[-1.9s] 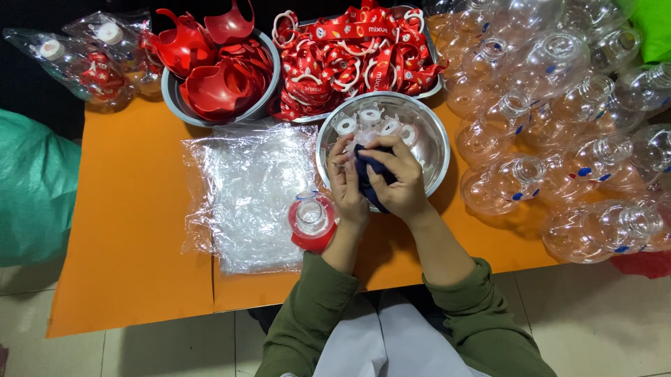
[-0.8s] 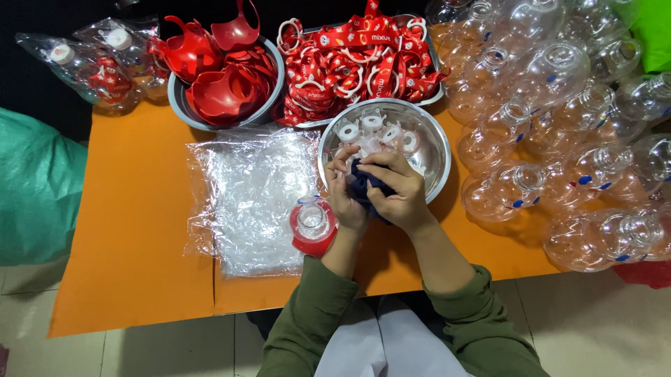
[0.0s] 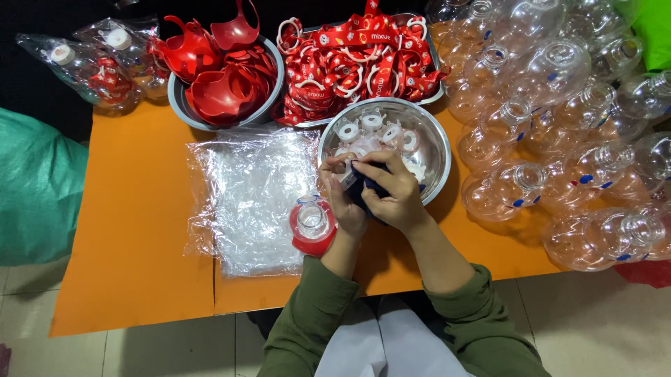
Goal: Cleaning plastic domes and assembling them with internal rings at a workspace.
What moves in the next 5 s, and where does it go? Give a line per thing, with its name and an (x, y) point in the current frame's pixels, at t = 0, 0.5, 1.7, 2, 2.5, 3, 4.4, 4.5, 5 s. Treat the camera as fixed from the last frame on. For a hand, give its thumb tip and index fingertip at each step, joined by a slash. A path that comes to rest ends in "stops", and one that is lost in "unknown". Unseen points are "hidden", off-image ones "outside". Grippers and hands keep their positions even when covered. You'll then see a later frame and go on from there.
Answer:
navy blue cloth: (366, 188) (363, 184) (366, 186) (367, 184) (364, 188) (370, 184) (389, 196) (385, 204) (371, 220)
translucent white plastic dome cap: (349, 176) (347, 171) (351, 165) (354, 162) (352, 164) (352, 164) (365, 167) (362, 170) (355, 173)
left hand: (328, 179)/(337, 160) (337, 175)/(337, 159) (343, 173)/(347, 150) (346, 172)/(341, 143) (339, 174)/(346, 156) (357, 172)/(343, 151) (355, 176)/(357, 151) (342, 173)/(358, 155) (332, 168)/(358, 157)
right hand: (367, 180)/(355, 165) (362, 183)/(347, 172) (370, 173)/(358, 163) (373, 171)/(360, 163) (369, 176)/(357, 167) (372, 174)/(359, 165) (395, 166)/(383, 159) (386, 176)/(371, 171) (374, 183)/(363, 184)

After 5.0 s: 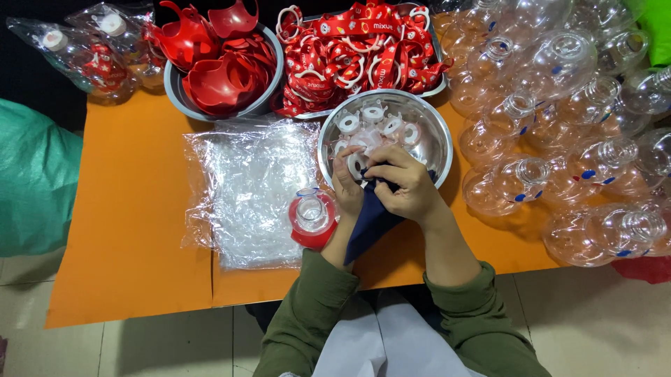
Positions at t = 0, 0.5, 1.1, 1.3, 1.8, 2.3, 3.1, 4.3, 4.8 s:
navy blue cloth: (373, 215) (375, 215) (381, 215) (382, 216) (382, 217) (378, 215) (382, 218) (389, 223) (397, 226)
left hand: (334, 161)/(361, 150) (331, 161)/(359, 152) (329, 159)/(353, 148) (332, 160)/(356, 149) (329, 162)/(353, 157) (324, 162)/(351, 156) (329, 163)/(356, 156) (330, 159)/(360, 159) (326, 167)/(358, 163)
right hand: (377, 177)/(366, 178) (376, 176)/(368, 175) (376, 174)/(370, 175) (374, 172)/(369, 174) (372, 166)/(366, 161) (370, 168)/(362, 163) (369, 160)/(371, 158) (361, 173)/(359, 177) (373, 175)/(371, 182)

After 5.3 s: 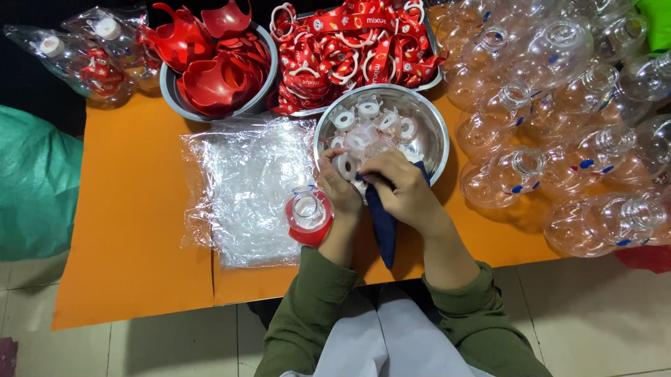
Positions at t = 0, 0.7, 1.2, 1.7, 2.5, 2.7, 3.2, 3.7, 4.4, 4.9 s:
navy blue cloth: (384, 222) (399, 224) (393, 222) (382, 233) stops
left hand: (318, 161)/(346, 154) (316, 160)/(335, 150) stops
right hand: (365, 175)/(358, 173) (374, 254)/(370, 249) (353, 248)/(357, 245) (403, 154)/(384, 141) (392, 145)/(382, 138) (391, 153)/(378, 143) (386, 147)/(387, 127) (390, 151)/(390, 137) (389, 163)/(384, 156) (385, 165)/(383, 155)

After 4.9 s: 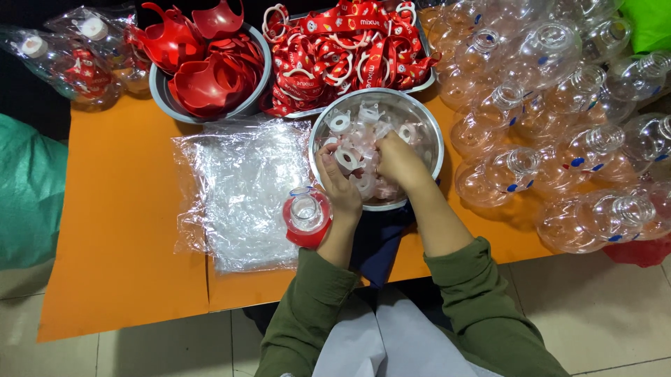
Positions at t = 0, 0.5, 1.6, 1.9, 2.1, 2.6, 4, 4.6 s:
translucent white plastic dome cap: (347, 158) (346, 158) (344, 158) (344, 158) (344, 158) (344, 158) (358, 147) (357, 150)
small white plastic pin: hidden hidden hidden hidden hidden (393, 135) (374, 148) (371, 154)
left hand: (317, 158)/(333, 149) (316, 158)/(330, 148) (316, 158)/(330, 147) (315, 158)/(329, 147) (317, 158)/(331, 147) (319, 158)/(331, 145) (344, 148)/(356, 141) (333, 150)/(355, 147)
right hand: (381, 166)/(379, 156) (384, 136)/(380, 121) (382, 172)/(382, 159) (383, 164)/(383, 153) (380, 171)/(385, 155) (385, 152)/(385, 131) (370, 153)/(381, 145) (368, 153)/(374, 151)

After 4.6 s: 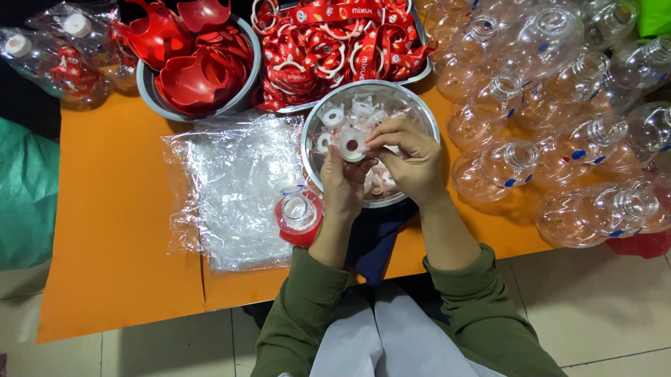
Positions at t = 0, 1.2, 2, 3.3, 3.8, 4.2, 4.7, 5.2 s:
left hand: (328, 145)/(351, 141) (347, 148)/(354, 149) (354, 152)/(358, 160) (344, 149)/(348, 150) (354, 151)/(345, 139) (355, 152)/(348, 143) (355, 150)/(351, 151) (350, 146)/(352, 144)
right hand: (362, 148)/(369, 147) (357, 143)/(351, 149) (362, 147)/(359, 130) (355, 151)/(372, 148) (364, 144)/(381, 138) (364, 146)/(377, 138) (360, 149)/(381, 138) (363, 142)/(373, 128)

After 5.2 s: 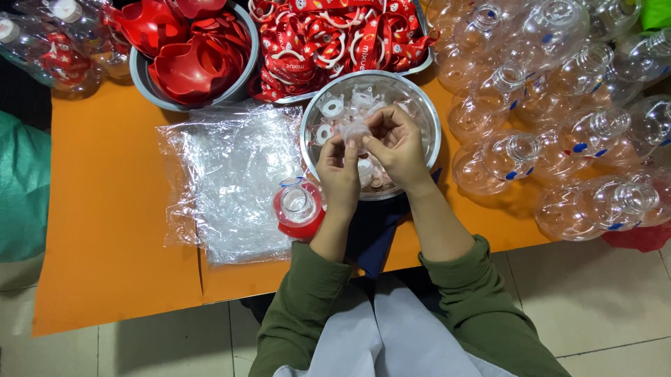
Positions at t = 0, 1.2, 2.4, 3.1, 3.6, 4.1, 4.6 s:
right hand: (363, 135)/(373, 121) (361, 137)/(363, 117) (390, 134)/(387, 123) (384, 165)/(380, 157) (373, 180)/(378, 162) (376, 169)/(375, 154) (365, 145)/(363, 136)

